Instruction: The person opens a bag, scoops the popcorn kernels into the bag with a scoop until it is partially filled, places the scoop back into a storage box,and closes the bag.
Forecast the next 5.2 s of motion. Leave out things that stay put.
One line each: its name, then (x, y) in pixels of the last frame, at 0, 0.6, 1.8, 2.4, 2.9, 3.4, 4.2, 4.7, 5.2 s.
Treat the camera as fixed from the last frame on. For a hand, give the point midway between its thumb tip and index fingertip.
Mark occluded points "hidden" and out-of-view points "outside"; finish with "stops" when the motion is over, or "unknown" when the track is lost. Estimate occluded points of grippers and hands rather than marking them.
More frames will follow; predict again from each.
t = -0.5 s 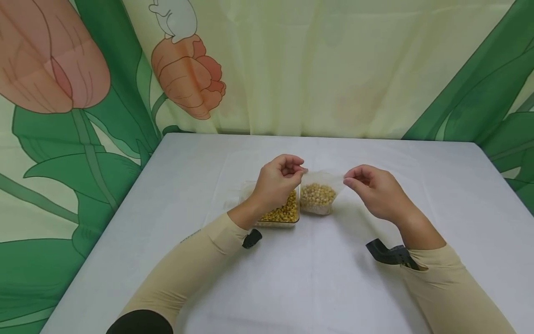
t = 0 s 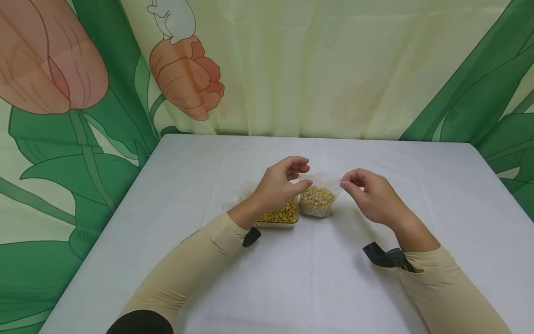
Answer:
left hand: (313, 172) (340, 177) (339, 185) (340, 185) (333, 186) (314, 184) (300, 180) (304, 172) (305, 172)

